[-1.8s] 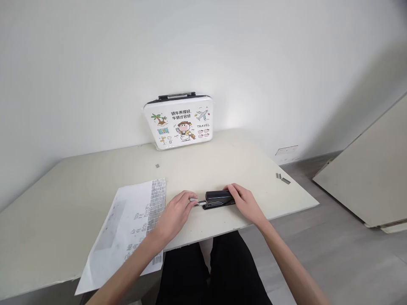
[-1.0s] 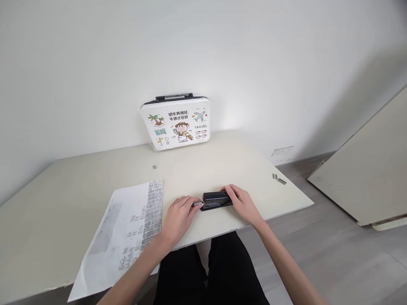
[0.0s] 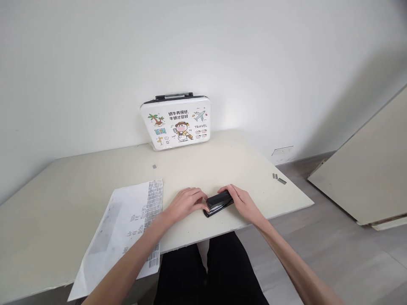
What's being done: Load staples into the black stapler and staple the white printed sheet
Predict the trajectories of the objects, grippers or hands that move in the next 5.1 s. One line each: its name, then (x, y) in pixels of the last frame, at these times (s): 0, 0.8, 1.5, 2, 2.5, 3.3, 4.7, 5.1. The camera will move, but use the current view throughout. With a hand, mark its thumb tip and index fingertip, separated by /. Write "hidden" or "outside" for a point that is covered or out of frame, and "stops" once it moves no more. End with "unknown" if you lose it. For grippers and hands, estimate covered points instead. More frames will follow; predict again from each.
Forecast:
black stapler: (218, 203) (218, 205) (219, 204) (220, 204) (213, 208) stops
white printed sheet: (123, 233) (135, 230) (171, 210) (176, 203) (174, 201) stops
left hand: (212, 206)/(207, 203) (171, 263)/(165, 219) (210, 229)/(199, 200) (216, 219)/(205, 198) (210, 221)/(208, 200) (212, 218)/(208, 199) stops
right hand: (229, 186)/(218, 193) (227, 189)/(219, 196) (226, 189)/(219, 197) (226, 188)/(220, 196) (202, 189)/(202, 196) stops

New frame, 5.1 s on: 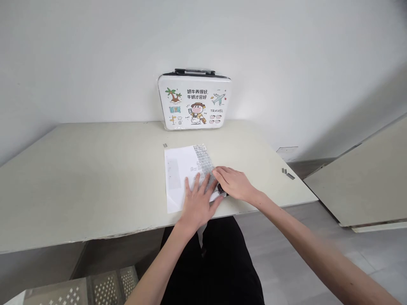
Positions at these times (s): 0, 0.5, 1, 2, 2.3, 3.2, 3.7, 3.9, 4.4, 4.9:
black stapler: (223, 189) (221, 190) (221, 191) (223, 189) (233, 185) (243, 182) (245, 181) (249, 177) (252, 174) (251, 175)
white printed sheet: (189, 177) (189, 177) (189, 176) (188, 176) (190, 176) (196, 171) (199, 176) (213, 177) (242, 162) (254, 160)
left hand: (223, 197)/(219, 178) (223, 197)/(218, 178) (223, 197)/(218, 178) (223, 198)/(215, 178) (222, 198)/(215, 178) (200, 190)/(196, 174) (183, 193)/(178, 176) (196, 194)/(191, 177) (234, 180)/(226, 166) (229, 175)/(229, 162)
right hand: (216, 171)/(213, 178) (214, 172)/(211, 177) (214, 173)/(211, 177) (218, 172)/(215, 180) (237, 170)/(238, 184) (256, 171)/(249, 181) (242, 183)/(244, 179) (247, 180)/(249, 176) (251, 176)/(252, 172) (250, 177)/(252, 172)

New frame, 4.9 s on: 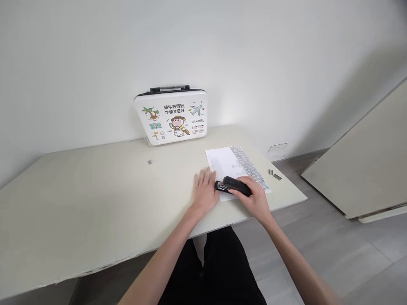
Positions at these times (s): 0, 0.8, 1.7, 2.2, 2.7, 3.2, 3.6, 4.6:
black stapler: (233, 186) (212, 193) (186, 199) (186, 200) (186, 200) (188, 201) (182, 216) (190, 210)
left hand: (215, 188)/(215, 173) (169, 206)/(168, 191) (172, 209)/(174, 202) (173, 209)/(174, 204) (173, 209)/(172, 200) (165, 207)/(161, 194) (158, 201)/(171, 198) (160, 207)/(166, 200)
right hand: (232, 189)/(234, 184) (211, 197)/(213, 191) (199, 188)/(194, 188) (199, 188)/(193, 188) (198, 188)/(193, 189) (189, 206)/(191, 200) (196, 219)/(180, 225) (208, 211)/(191, 217)

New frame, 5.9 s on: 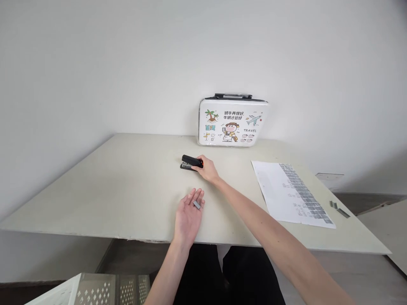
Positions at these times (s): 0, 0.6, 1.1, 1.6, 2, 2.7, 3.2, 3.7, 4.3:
white printed sheet: (289, 191) (289, 191) (289, 191) (289, 191) (290, 186) (232, 216) (199, 225) (186, 210) (181, 204)
long strip of staples: (197, 204) (199, 201) (316, 198) (342, 206) (341, 211) stops
left hand: (190, 195)/(195, 189) (191, 192)/(198, 185) (193, 191)/(198, 182) (195, 191)/(199, 184) (196, 192)/(200, 187) (239, 205)/(236, 191) (216, 191)/(208, 179) (207, 183)/(204, 173) (201, 178)/(201, 170)
right hand: (193, 166)/(196, 161) (198, 205)/(197, 203) (320, 200)/(318, 199) (344, 209)/(344, 207) (303, 212)/(298, 199) (256, 243)/(246, 222) (274, 206)/(268, 202) (270, 206)/(266, 204) (272, 207)/(266, 205)

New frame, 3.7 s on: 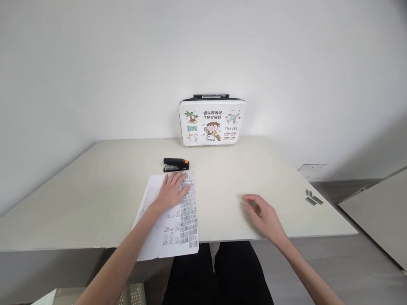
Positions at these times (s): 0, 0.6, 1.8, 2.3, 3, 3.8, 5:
black stapler: (176, 164) (176, 164) (176, 164) (176, 164) (177, 161) (239, 195) (240, 198)
white printed sheet: (168, 214) (162, 208) stops
left hand: (189, 185)/(187, 175) (182, 181)/(183, 173) (160, 189)/(159, 179) (161, 188)/(159, 179) (175, 162)/(173, 160) (235, 198)/(234, 193) (221, 199)/(217, 198)
right hand: (246, 203)/(244, 201) (247, 204)/(244, 202) (247, 203)/(244, 204) (248, 203)/(245, 204) (250, 202)/(245, 203) (260, 193)/(252, 192) (243, 203)/(246, 192)

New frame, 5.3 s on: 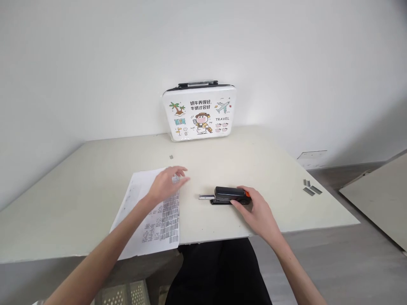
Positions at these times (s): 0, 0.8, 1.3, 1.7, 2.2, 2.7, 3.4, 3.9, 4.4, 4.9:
white printed sheet: (147, 212) (147, 212) (147, 212) (147, 212) (147, 212) (147, 212) (147, 212) (150, 205) (167, 202) (170, 204)
short strip of staples: (171, 157) (186, 170) (198, 180) (202, 193) (203, 196) hidden hidden hidden hidden hidden
left hand: (189, 178)/(187, 172) (184, 159)/(184, 158) (202, 183)/(204, 179) (203, 194)/(205, 193) (205, 197)/(206, 197) (201, 203)/(203, 200) (220, 203)/(216, 200) (169, 246)/(168, 209) (190, 244)/(185, 204) (192, 238)/(191, 208)
right hand: (235, 200)/(237, 189) (235, 200)/(237, 190) (235, 200)/(237, 190) (235, 200)/(237, 190) (235, 200)/(237, 190) (236, 200)/(238, 189) (237, 202)/(237, 193) (237, 203)/(238, 195) (236, 206)/(236, 198) (235, 206)/(235, 198)

